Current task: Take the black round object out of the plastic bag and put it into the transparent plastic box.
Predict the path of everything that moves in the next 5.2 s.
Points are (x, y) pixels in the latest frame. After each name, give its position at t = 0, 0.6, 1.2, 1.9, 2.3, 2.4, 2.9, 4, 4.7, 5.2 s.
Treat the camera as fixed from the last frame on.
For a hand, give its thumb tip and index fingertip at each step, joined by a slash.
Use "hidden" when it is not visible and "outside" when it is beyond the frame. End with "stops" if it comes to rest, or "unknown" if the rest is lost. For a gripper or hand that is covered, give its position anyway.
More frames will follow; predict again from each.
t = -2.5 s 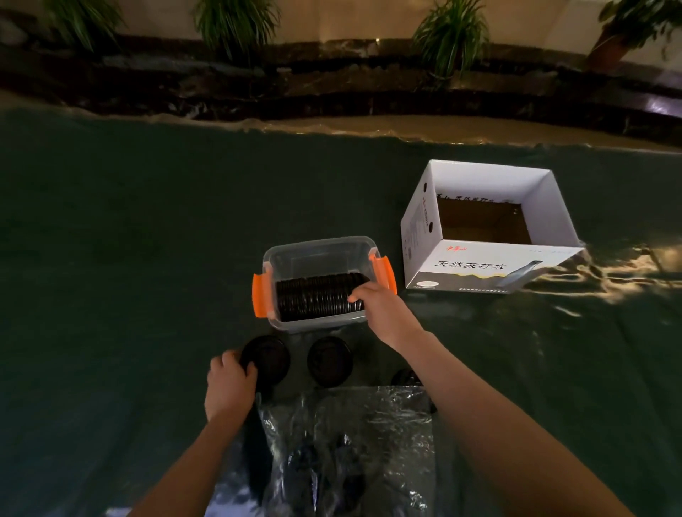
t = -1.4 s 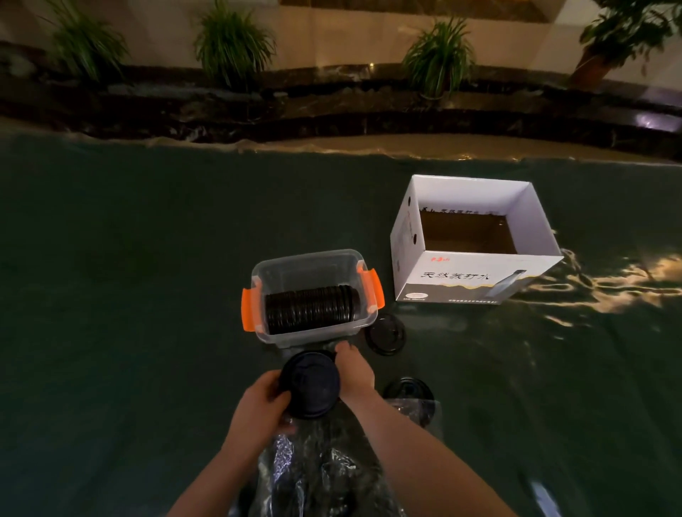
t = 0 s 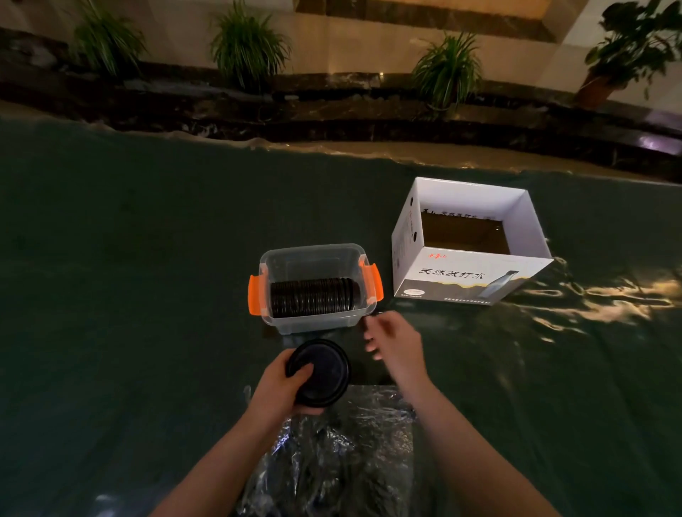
black round cup lid: (318, 376) (316, 380) (335, 363) (331, 364) (335, 367) (336, 375) (311, 379) (334, 405) (336, 353) (386, 281)
black round cup lid: (319, 372) (316, 378) (335, 362) (331, 363) (335, 366) (336, 374) (311, 378) (334, 402) (335, 352) (386, 284)
black round cup lid: (375, 328) (374, 324) (374, 325) (331, 361) (335, 364) (336, 373) (311, 376) (334, 401) (335, 351) (386, 283)
black round cup lid: (397, 385) (397, 385) hidden hidden hidden hidden (400, 379) (334, 394) (337, 349) (387, 275)
left hand: (311, 366)/(312, 355) (309, 371)/(310, 360) (318, 344)/(335, 346) (308, 336)/(331, 334) (311, 337)/(330, 333) (330, 347)/(336, 338) (311, 376)/(307, 358) (303, 344)/(334, 360) (335, 347)/(335, 320) (349, 297)/(365, 285)
right hand: (368, 322)/(369, 326) (367, 339)/(376, 305) (375, 345)/(390, 314) (335, 392)/(330, 325) (349, 379)/(339, 327) (346, 381)/(336, 329) (389, 386)/(405, 355) (308, 379)/(303, 367) (348, 342)/(347, 322) (391, 279)/(397, 259)

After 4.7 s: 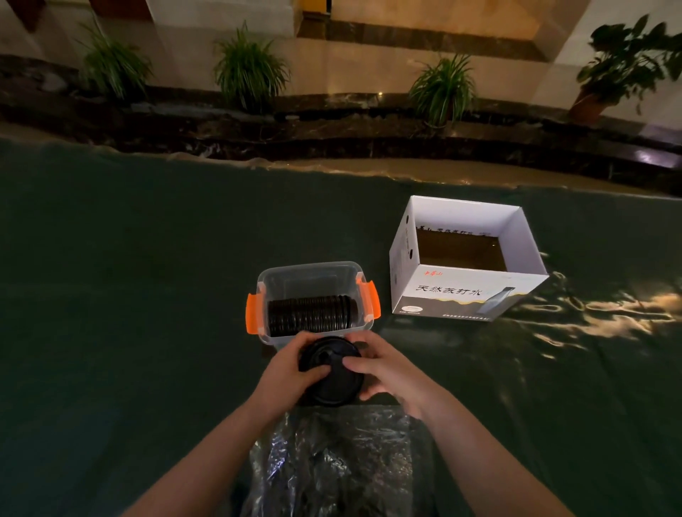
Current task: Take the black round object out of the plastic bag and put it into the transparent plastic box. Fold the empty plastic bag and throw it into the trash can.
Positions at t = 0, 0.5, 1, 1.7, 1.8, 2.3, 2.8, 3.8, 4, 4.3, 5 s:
black round cup lid: (331, 373) (382, 299) (345, 281) hidden hidden hidden hidden hidden hidden hidden hidden
black round cup lid: (331, 372) (382, 299) (346, 281) hidden hidden hidden hidden hidden hidden hidden hidden
black round cup lid: (331, 371) (382, 299) (346, 281) hidden hidden hidden hidden hidden hidden hidden hidden
black round cup lid: (331, 370) (383, 298) (346, 281) hidden hidden hidden hidden hidden hidden hidden hidden
clear plastic bag: (341, 464) (341, 464) (341, 464) (341, 464) (341, 464) (341, 464) (341, 464) (341, 464) (336, 491) (332, 480) (352, 427)
left hand: (331, 367)/(331, 340) (346, 315)/(362, 303) (333, 319)/(343, 302) (328, 321)/(337, 303) (328, 320)/(336, 300) (327, 322)/(336, 295) (328, 323)/(338, 297) (244, 390)/(236, 390) (253, 416)/(252, 438) (244, 428)/(247, 443) (313, 401)/(308, 421)
right hand: (343, 362)/(342, 341) (387, 297)/(393, 276) (344, 287)/(346, 266) (334, 314)/(334, 297) (337, 313)/(336, 301) (340, 314)/(332, 284) (346, 295)/(344, 279) (385, 379)/(372, 370) (352, 411)/(351, 406) (354, 418)/(352, 421) (312, 413)/(308, 381)

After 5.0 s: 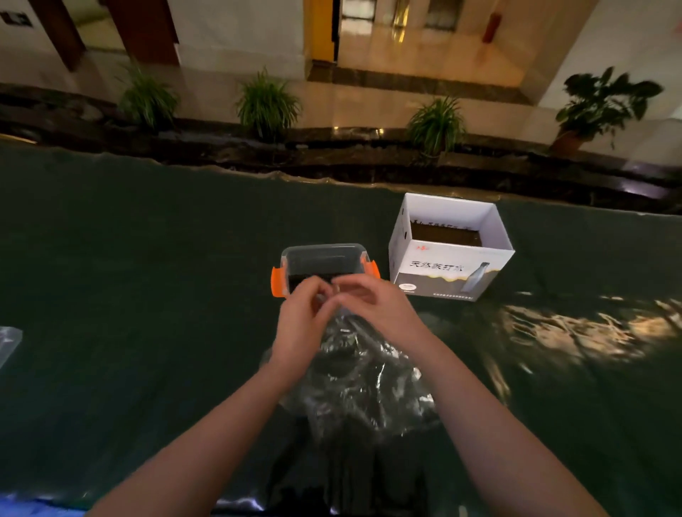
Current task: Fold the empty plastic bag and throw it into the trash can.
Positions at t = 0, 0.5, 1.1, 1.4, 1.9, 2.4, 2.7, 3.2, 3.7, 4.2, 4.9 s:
clear plastic bag: (357, 373) (366, 350) (386, 329) (387, 340) (388, 356) (411, 353) (406, 345) (380, 324) (352, 310) (349, 330) (377, 354)
left hand: (336, 294)/(334, 298) (304, 301)/(301, 289) (316, 304)/(315, 298) (333, 301)/(327, 289) (306, 292)/(312, 286) (319, 288)/(326, 286) (322, 290)/(330, 292) (309, 267)/(312, 267) (322, 247)/(330, 252) (351, 291)/(352, 279) (319, 315)/(320, 314)
right hand: (336, 298)/(332, 283) (374, 272)/(376, 260) (412, 262)/(413, 254) (425, 261)/(422, 257) (437, 276)/(439, 266) (458, 256)/(452, 260) (472, 253)/(456, 261) (451, 253)/(445, 257) (401, 237)/(408, 223) (384, 250)/(386, 249) (434, 226)/(431, 230)

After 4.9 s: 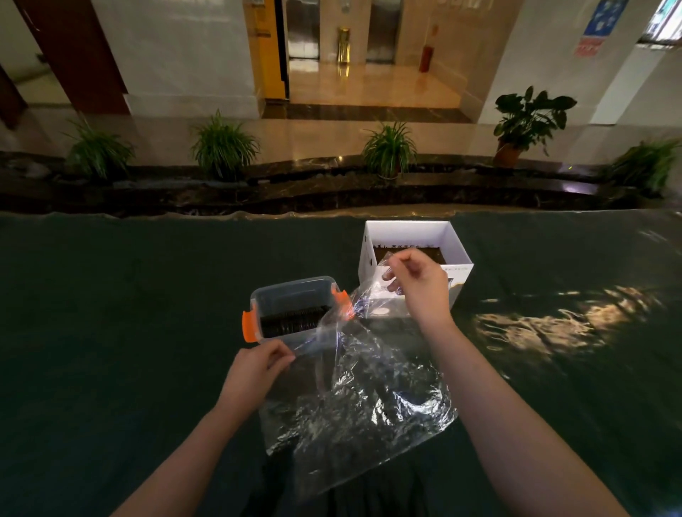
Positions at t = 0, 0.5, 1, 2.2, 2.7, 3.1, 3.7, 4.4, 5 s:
clear plastic bag: (357, 389) (356, 370) (317, 330) (329, 348) (322, 342) (316, 342) (316, 369) (325, 366) (327, 318)
left hand: (292, 360)/(293, 359) (326, 330)/(330, 324) (258, 297)/(269, 304) (256, 332)/(264, 332) (260, 330)/(258, 319) (289, 359)/(256, 331) (282, 354)/(290, 351) (266, 353)/(274, 355) (290, 350)/(296, 336)
right hand: (392, 258)/(388, 263) (358, 271)/(355, 272) (422, 302)/(409, 295) (393, 321)/(387, 315) (412, 290)/(378, 300) (344, 323)/(340, 314) (348, 337)/(339, 333) (365, 338)/(361, 336) (342, 314)/(337, 309)

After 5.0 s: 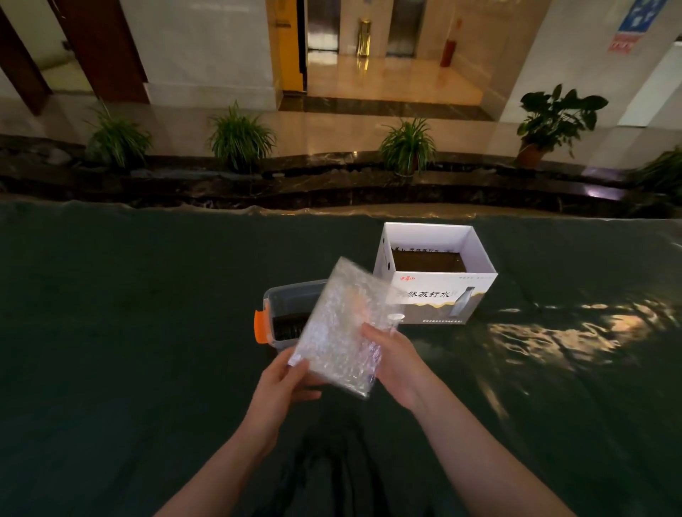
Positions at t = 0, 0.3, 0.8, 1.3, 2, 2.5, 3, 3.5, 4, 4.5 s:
clear plastic bag: (344, 327) (331, 364) (338, 352) (323, 341) (337, 398) (371, 389) (456, 475) outside outside outside
left hand: (305, 359)/(310, 344) (313, 358)/(318, 346) (297, 357)/(312, 341) (286, 354)/(302, 353) (330, 374)/(327, 343) (361, 352)/(361, 350) (444, 428)/(444, 427) outside outside outside
right hand: (361, 324)/(355, 318) (340, 353)/(345, 333) (357, 347)/(348, 335) (368, 324)/(345, 326) (344, 387)/(344, 397) (410, 383)/(407, 374) (504, 505)/(489, 489) outside outside outside

